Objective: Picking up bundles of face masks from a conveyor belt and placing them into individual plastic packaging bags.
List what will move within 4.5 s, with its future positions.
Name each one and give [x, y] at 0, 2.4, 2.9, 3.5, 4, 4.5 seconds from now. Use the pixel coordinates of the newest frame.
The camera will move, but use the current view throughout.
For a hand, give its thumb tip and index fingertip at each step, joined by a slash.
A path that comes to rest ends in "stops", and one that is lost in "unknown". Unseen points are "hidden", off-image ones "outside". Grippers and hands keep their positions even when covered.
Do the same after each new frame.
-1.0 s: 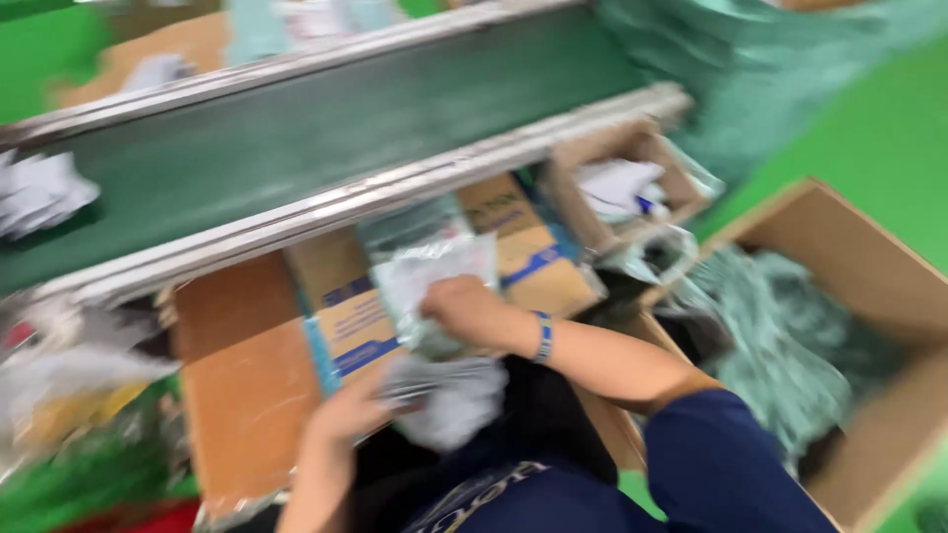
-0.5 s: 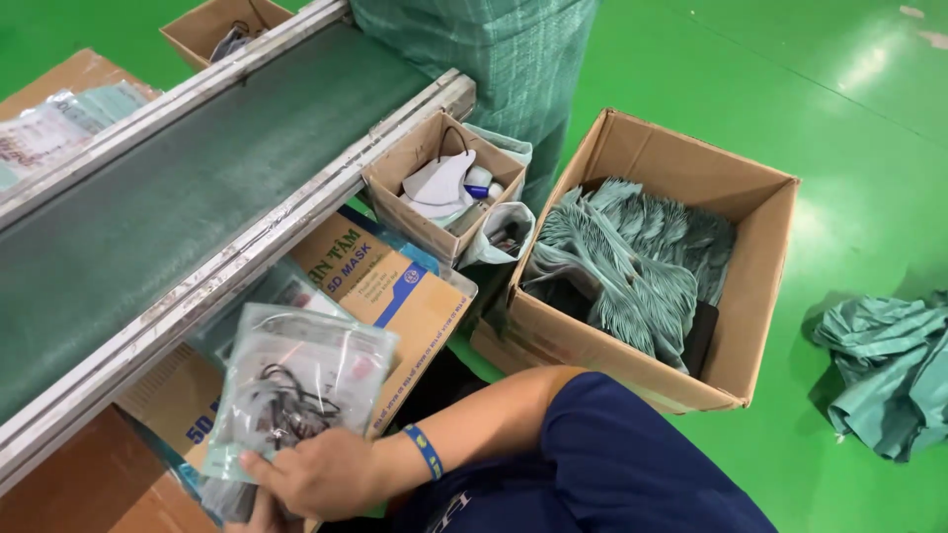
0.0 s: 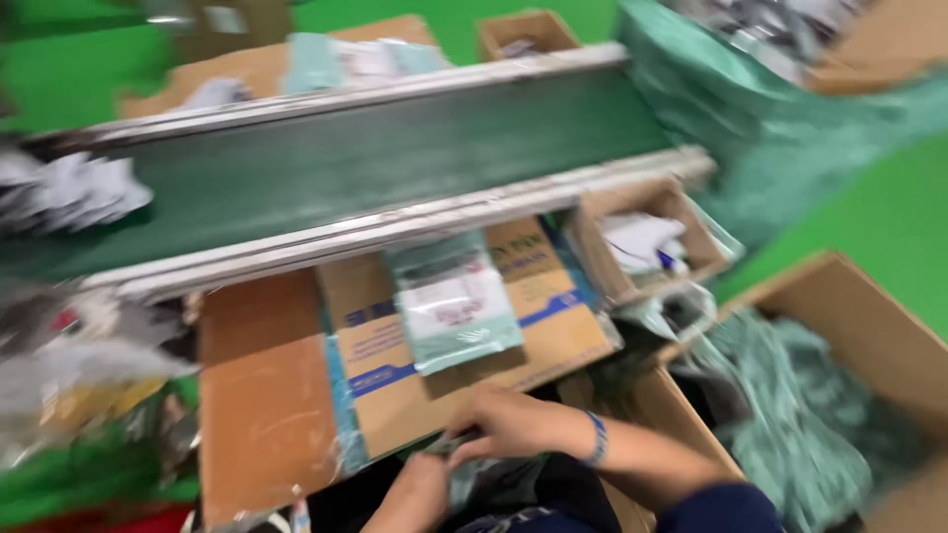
bundle of grey face masks: [81, 192] [81, 192] [81, 192] [192, 158] [227, 357] [292, 425]
left hand: [447, 498]/[441, 477] [445, 433]/[446, 425] [269, 278]/[248, 249] [227, 173]/[225, 170] [321, 355]/[301, 323] [360, 438]/[342, 386]

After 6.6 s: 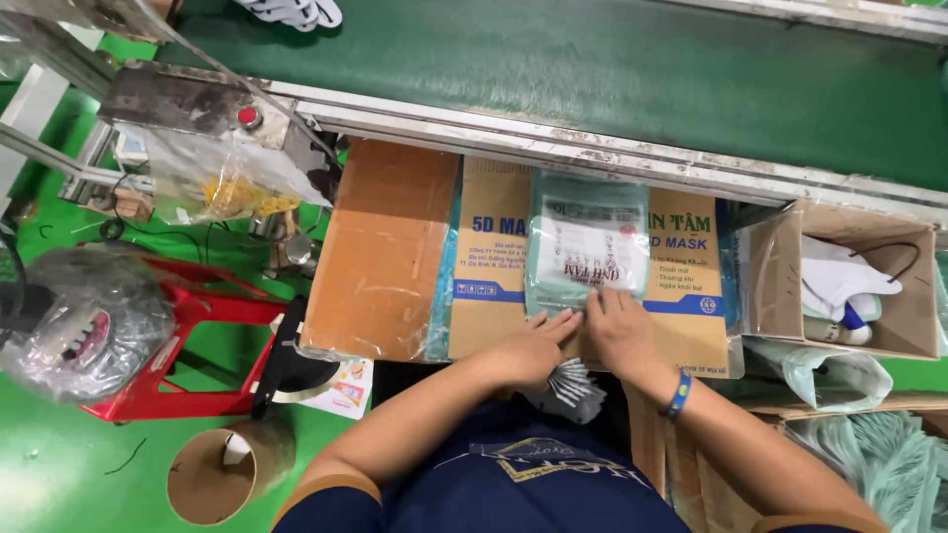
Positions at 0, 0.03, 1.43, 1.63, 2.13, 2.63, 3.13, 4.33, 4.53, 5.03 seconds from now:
bundle of grey face masks: [566, 391] [567, 392] [571, 278] [579, 279] [594, 382] [559, 419] [559, 418] hidden hidden hidden
teal plastic packaging bag: [588, 252] [589, 253] [629, 291] [581, 285] [594, 368] [562, 402] [554, 406] hidden hidden hidden
bundle of grey face masks: [293, 12] [293, 12] [293, 12] [293, 12] [293, 12] [293, 12] [293, 12] [396, 8] outside [510, 241]
left hand: [543, 389]/[568, 369] [543, 388]/[566, 369] [559, 298]/[559, 283] [547, 315]/[563, 304] [562, 377]/[562, 362] [539, 380]/[535, 370] [511, 397]/[502, 386] [416, 30]/[419, 5] [431, 2]/outside [513, 267]/[503, 229]
right hand: [590, 320]/[588, 297] [590, 318]/[589, 295] [556, 311]/[568, 266] [548, 342]/[545, 301] [607, 357]/[604, 338] [599, 358]/[593, 351] [600, 376]/[597, 367] [707, 290]/[700, 285] [645, 277]/[639, 271] [510, 316]/[523, 258]

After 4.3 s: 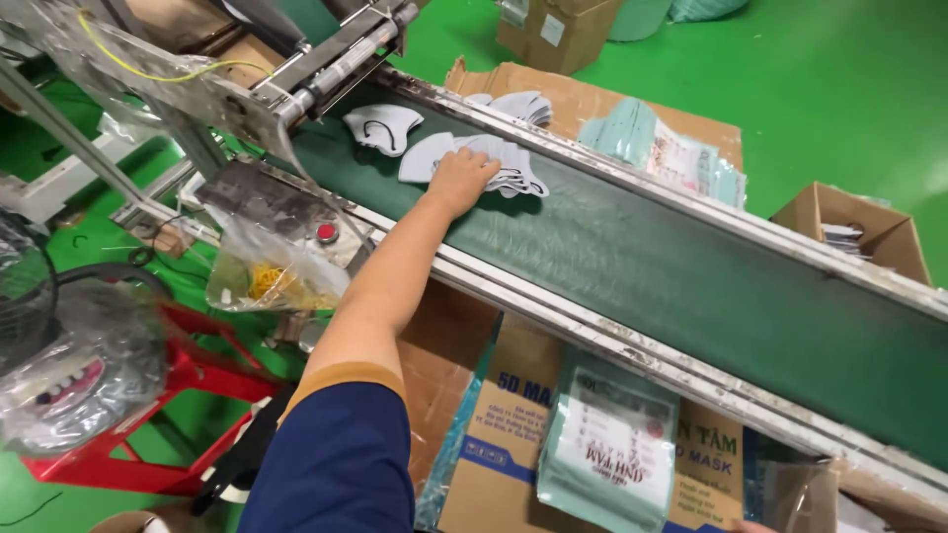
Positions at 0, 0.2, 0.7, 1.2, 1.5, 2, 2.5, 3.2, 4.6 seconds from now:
bundle of grey face masks: [477, 163] [512, 160] [579, 501] outside outside outside outside outside outside
teal plastic packaging bag: [610, 441] [610, 441] [610, 441] [610, 441] [610, 441] [610, 441] [610, 441] [622, 434] outside
left hand: [489, 185]/[497, 167] [510, 171]/[509, 165] [544, 462]/[538, 412] outside/[525, 512] [466, 502]/[474, 425] [462, 487]/[471, 449] [471, 512]/[491, 480] outside/[564, 531] outside
right hand: [715, 503]/[707, 495] [658, 480]/[653, 471] [521, 497]/[546, 435] outside/[516, 515] [476, 505]/[492, 453] [483, 502]/[498, 455] outside/[550, 526] [610, 484]/[615, 468] outside

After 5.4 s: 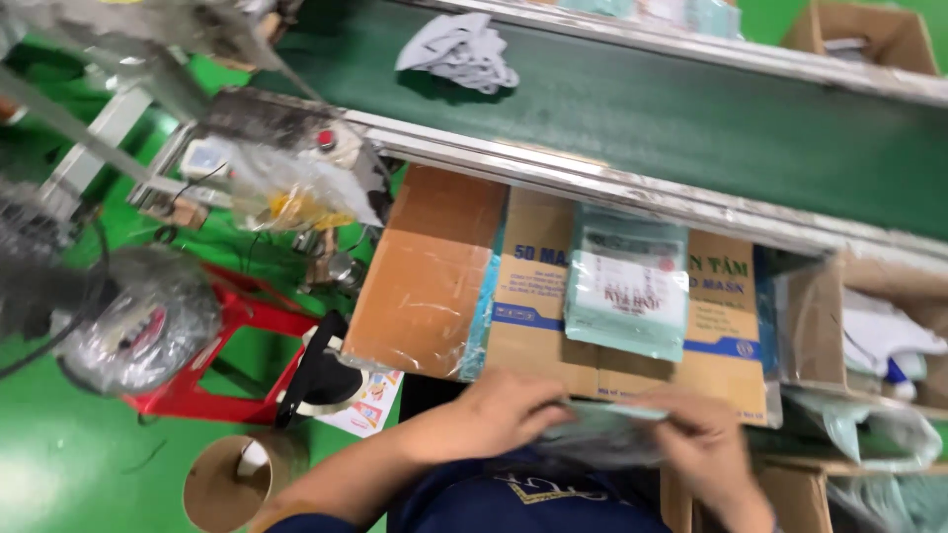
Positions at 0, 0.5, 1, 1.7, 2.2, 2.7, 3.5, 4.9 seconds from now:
bundle of grey face masks: [600, 443] [604, 446] [568, 440] hidden hidden hidden hidden hidden
teal plastic packaging bag: [600, 434] [611, 432] [583, 426] hidden hidden hidden hidden hidden
bundle of grey face masks: [459, 53] [459, 53] [459, 53] [459, 53] [459, 53] [459, 53] [478, 52] [507, 320]
left hand: [565, 420]/[560, 407] [557, 421]/[570, 407] [522, 418]/[527, 405] [498, 342]/[497, 333] [534, 387]/[532, 377] [549, 351]/[551, 335] [480, 72]/[475, 66] [505, 363]/[491, 297]
right hand: [648, 424]/[636, 409] [652, 428]/[634, 407] [616, 417]/[593, 399] [839, 506]/[758, 424] unknown

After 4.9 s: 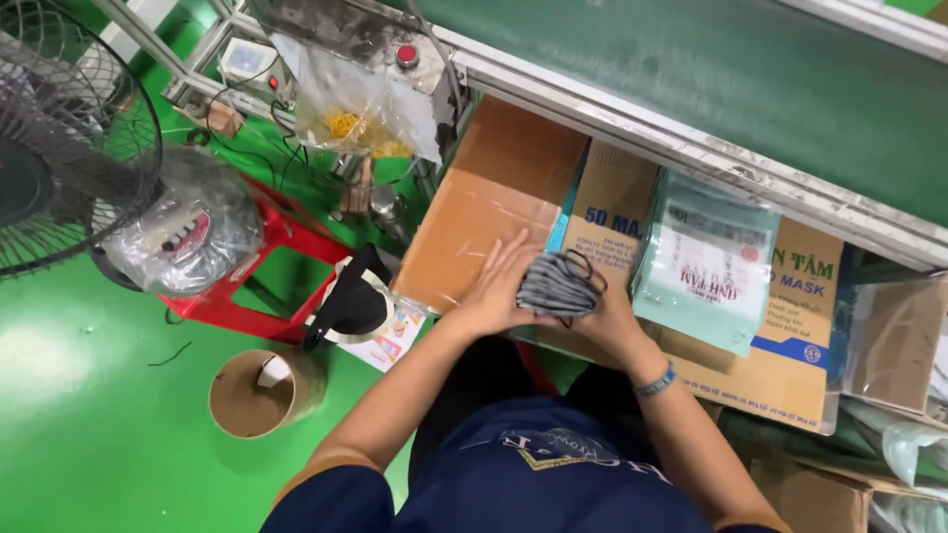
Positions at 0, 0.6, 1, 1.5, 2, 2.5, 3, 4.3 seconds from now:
bundle of grey face masks: [558, 286] [593, 344] [633, 398] [625, 410] [639, 325] [658, 340] [684, 456] [639, 396]
teal plastic packaging bag: [707, 264] [707, 264] [697, 265] [707, 274] [702, 328] [643, 343] [672, 441] [642, 387]
left hand: [547, 329]/[542, 261] [550, 336]/[563, 302] [611, 389]/[629, 352] [619, 389]/[618, 384] [616, 323]/[630, 307] [609, 340]/[626, 327] [630, 444]/[647, 431] [602, 366]/[596, 354]
right hand: [548, 323]/[555, 278] [621, 339]/[635, 306] [668, 341]/[666, 318] [675, 331]/[681, 312] [693, 326]/[676, 308] [597, 390]/[602, 331] [659, 445]/[652, 382] [682, 373]/[669, 360]

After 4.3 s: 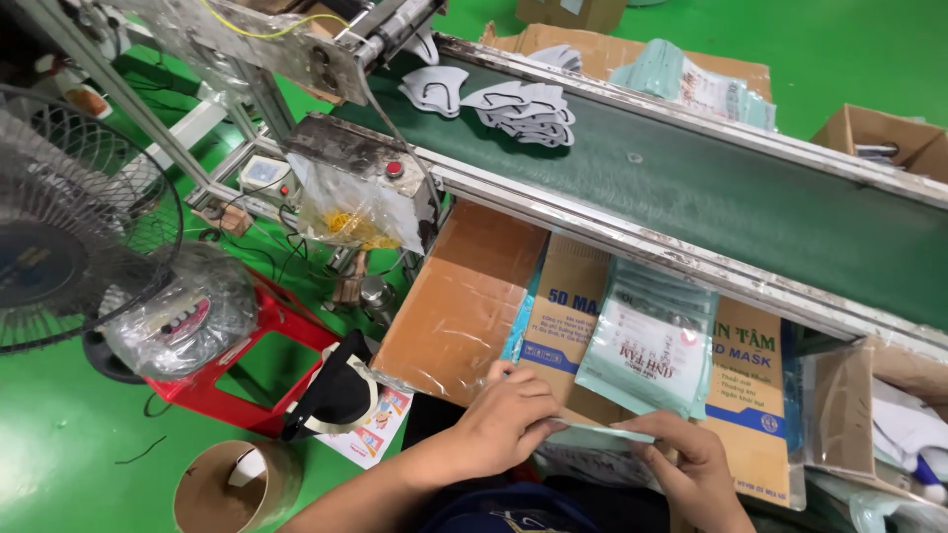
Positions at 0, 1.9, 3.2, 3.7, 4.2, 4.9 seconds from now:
bundle of grey face masks: [521, 113] [537, 90] [523, 357] [517, 347] [515, 368] [566, 345]
left hand: [561, 433]/[554, 422] [514, 144]/[537, 78] [525, 385]/[531, 321] [511, 400]/[509, 325] [515, 395]/[515, 343] [528, 424]/[535, 328]
right hand: [641, 444]/[628, 432] [582, 462]/[580, 459] [526, 359]/[540, 327] [519, 398]/[544, 335] [548, 396]/[548, 338] [551, 399]/[549, 381]

